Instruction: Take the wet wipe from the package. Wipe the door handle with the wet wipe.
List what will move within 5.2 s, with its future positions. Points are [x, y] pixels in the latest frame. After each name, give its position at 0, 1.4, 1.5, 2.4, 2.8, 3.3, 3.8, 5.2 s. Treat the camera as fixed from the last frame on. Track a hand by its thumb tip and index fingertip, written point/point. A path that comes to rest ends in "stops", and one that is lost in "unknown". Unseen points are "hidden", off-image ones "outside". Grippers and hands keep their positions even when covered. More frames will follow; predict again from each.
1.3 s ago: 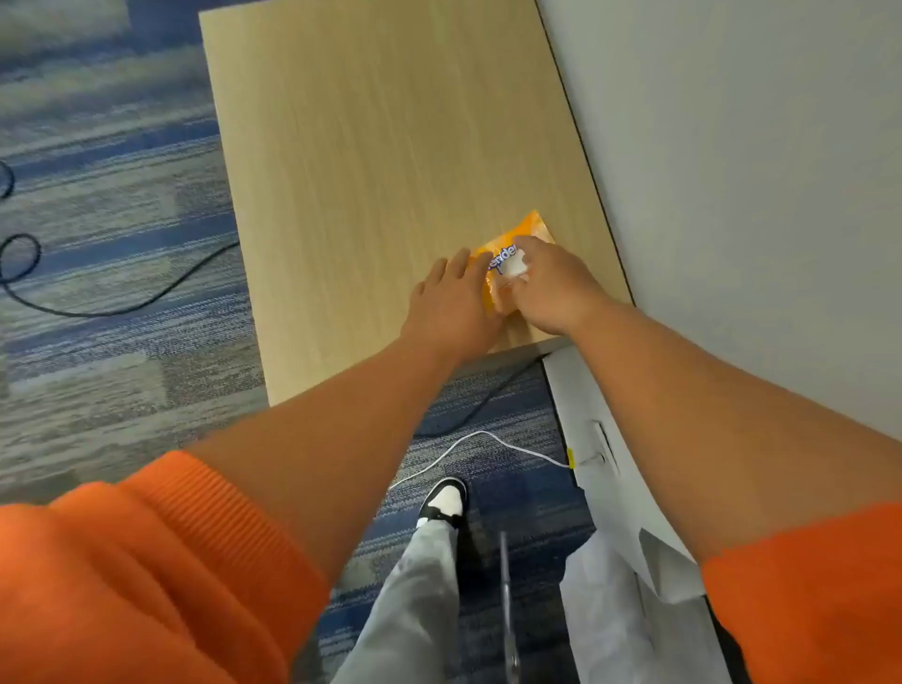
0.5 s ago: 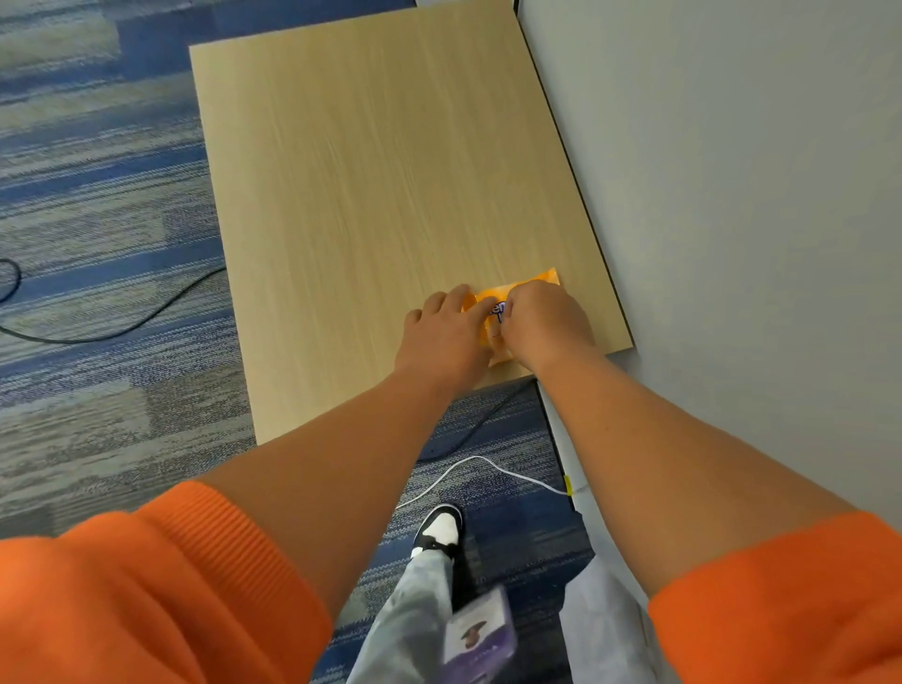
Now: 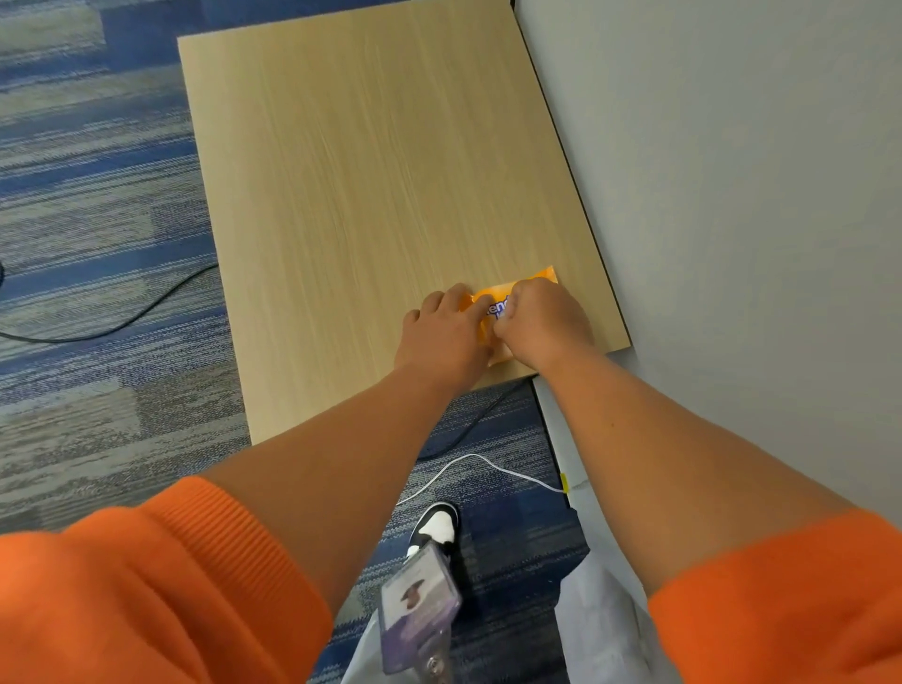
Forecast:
white wet wipe: hidden [515, 282] [521, 272] [853, 562] hidden hidden hidden hidden
left hand: [492, 337]/[488, 293] [504, 289]/[504, 295] [508, 286]/[510, 286] [875, 451]/[846, 497] unknown
right hand: [506, 317]/[509, 314] [545, 282]/[544, 285] [551, 280]/[550, 282] [849, 566]/outside unknown

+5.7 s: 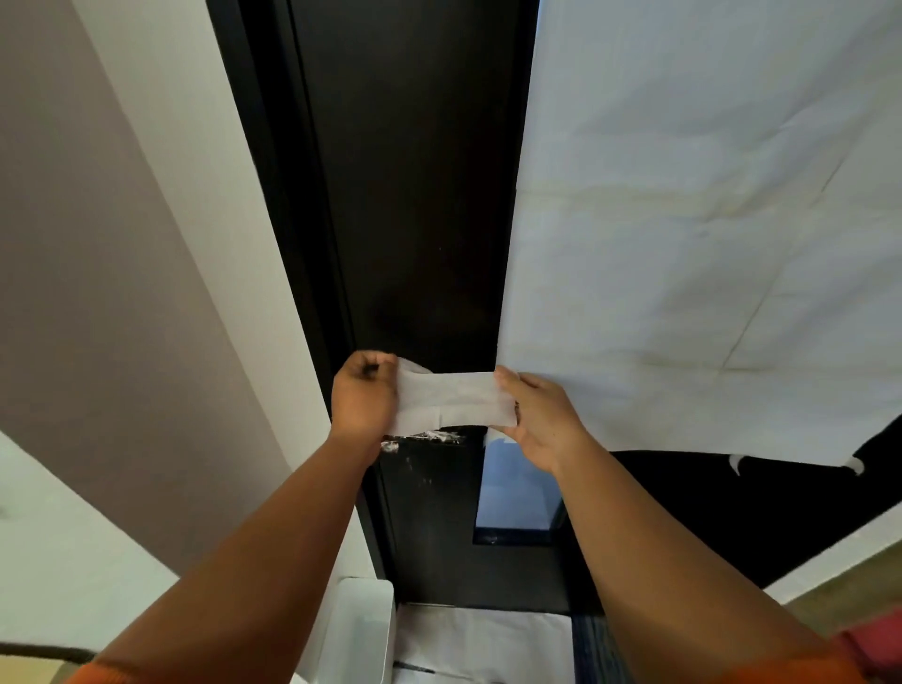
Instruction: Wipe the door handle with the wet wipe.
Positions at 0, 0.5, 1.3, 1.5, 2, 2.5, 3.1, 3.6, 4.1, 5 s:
white wet wipe: [451, 401] [491, 399] [449, 393] [446, 396] [481, 409] [482, 447] [518, 434] [454, 450] [445, 461] [440, 459]
left hand: [390, 357]/[394, 359] [421, 367]/[417, 356] [420, 345]/[429, 342] [409, 342]/[420, 342] [472, 390]/[475, 381] [428, 374]/[443, 371] [390, 387]/[396, 387] [369, 422]/[363, 410] [367, 433]/[364, 422] [371, 433]/[373, 428]
right hand: [495, 374]/[487, 380] [498, 365]/[502, 371] [486, 387]/[488, 363] [490, 371]/[487, 376] [527, 348]/[508, 358] [485, 416]/[487, 425] [529, 386]/[523, 392] [470, 424]/[460, 431] [453, 434]/[451, 427] [448, 426]/[448, 428]

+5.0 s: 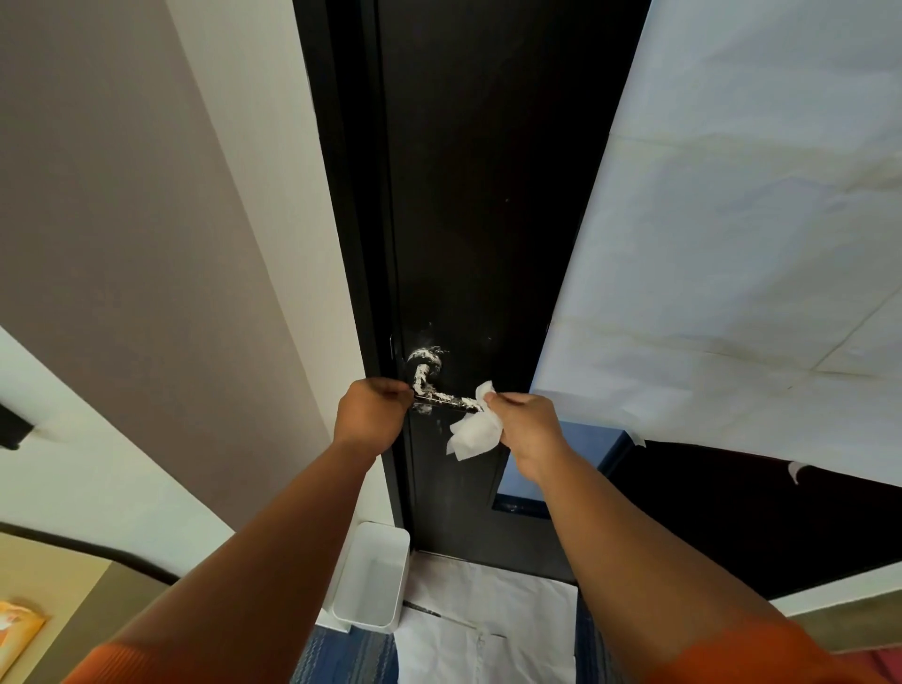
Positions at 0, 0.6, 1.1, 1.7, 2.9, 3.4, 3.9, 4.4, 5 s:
right hand: [487, 395]/[486, 396] [484, 398]/[486, 396] [484, 403]/[486, 396] [486, 405]/[491, 397] [488, 397]/[492, 399] [482, 403]/[483, 400] [474, 406]/[479, 398] [460, 408]/[471, 398] [463, 413]/[474, 398]

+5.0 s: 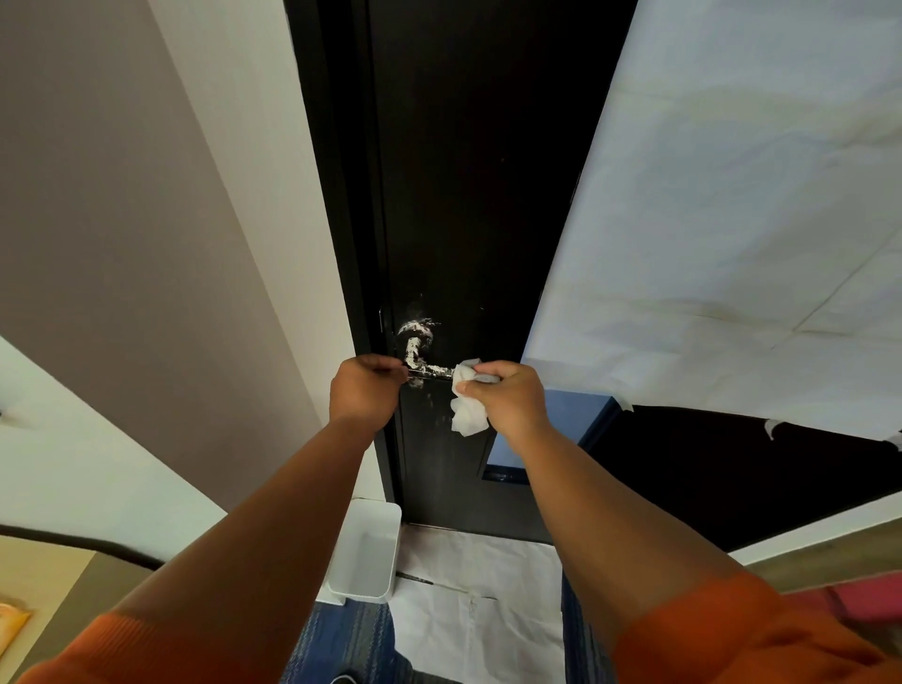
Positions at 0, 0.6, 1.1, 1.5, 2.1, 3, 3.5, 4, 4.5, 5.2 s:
white wet wipe: [468, 402] [469, 397] [469, 399] [513, 437] [442, 437] [489, 398] [468, 406] [491, 402] [480, 393] [468, 404]
left hand: [400, 370]/[405, 365] [400, 370]/[404, 366] [400, 374]/[406, 369] [442, 417]/[451, 425] [435, 419]/[439, 428] [457, 425]/[460, 438] [434, 426]/[436, 436] [440, 427]/[441, 439] [432, 431]/[434, 442] [423, 430]/[427, 437]
right hand: [458, 385]/[468, 369] [475, 373]/[479, 370] [477, 374]/[480, 370] [531, 416]/[530, 412] [490, 420]/[485, 409] [495, 369]/[492, 363] [491, 373]/[488, 377] [511, 374]/[515, 379] [491, 382]/[487, 369] [471, 376]/[471, 367]

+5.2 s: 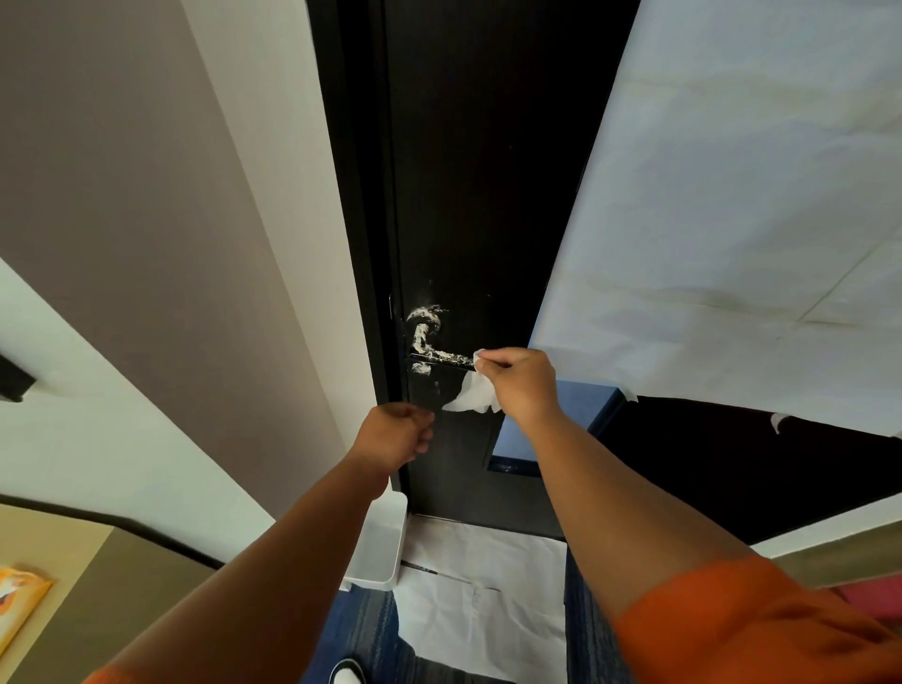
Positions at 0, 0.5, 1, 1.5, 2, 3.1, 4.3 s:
white wet wipe: [474, 389] [495, 392] [482, 446] [406, 400] [422, 373] [426, 370] [425, 355]
left hand: [429, 413]/[433, 420] [433, 414]/[436, 423] [462, 429]/[468, 421] [389, 385]/[394, 378] [407, 353]/[407, 350] [417, 346]/[419, 349] [420, 331]/[424, 336]
right hand: [478, 362]/[477, 353] [489, 368]/[489, 358] [489, 407]/[485, 406] [497, 395]/[487, 393] [510, 371]/[504, 362] [500, 377]/[499, 364] [504, 373]/[503, 357]

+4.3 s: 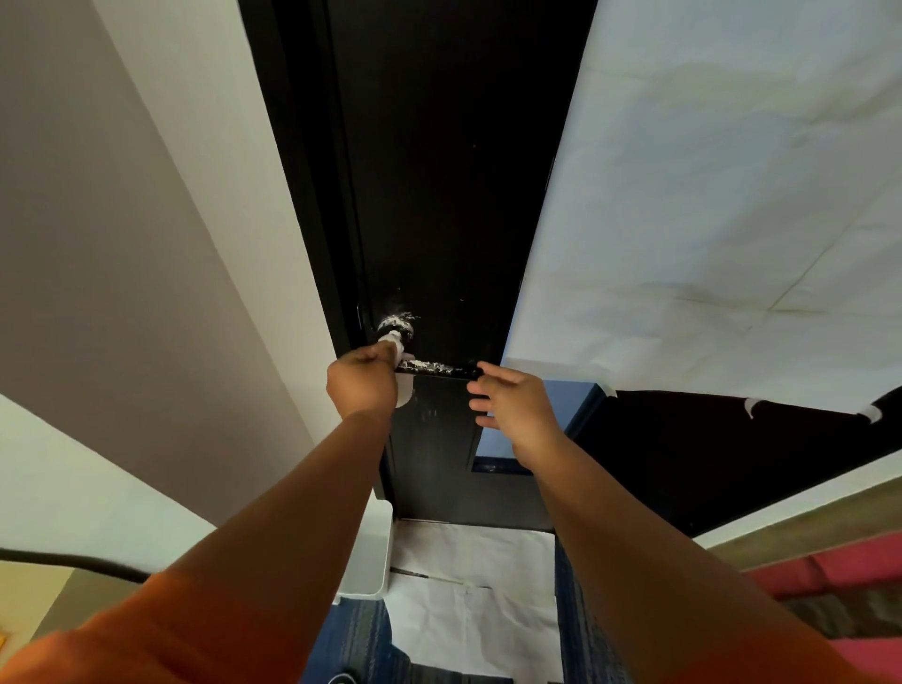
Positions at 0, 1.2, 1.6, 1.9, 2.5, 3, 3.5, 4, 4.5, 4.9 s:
white wet wipe: [399, 365] [406, 365] [408, 366] [409, 384] [405, 379] [403, 396] [416, 384] [397, 383] [404, 377] [406, 373]
left hand: [391, 341]/[396, 346] [393, 333]/[395, 339] [401, 337]/[400, 343] [397, 355]/[395, 360] [398, 351]/[395, 360] [383, 377]/[385, 381] [394, 362]/[405, 365] [387, 348]/[391, 355] [388, 350]/[394, 357] [396, 350]/[391, 353]
right hand: [481, 379]/[480, 362] [482, 384]/[478, 368] [481, 383]/[479, 365] [481, 383]/[480, 365] [477, 387]/[479, 367] [482, 386]/[482, 369] [484, 390]/[484, 373] stops

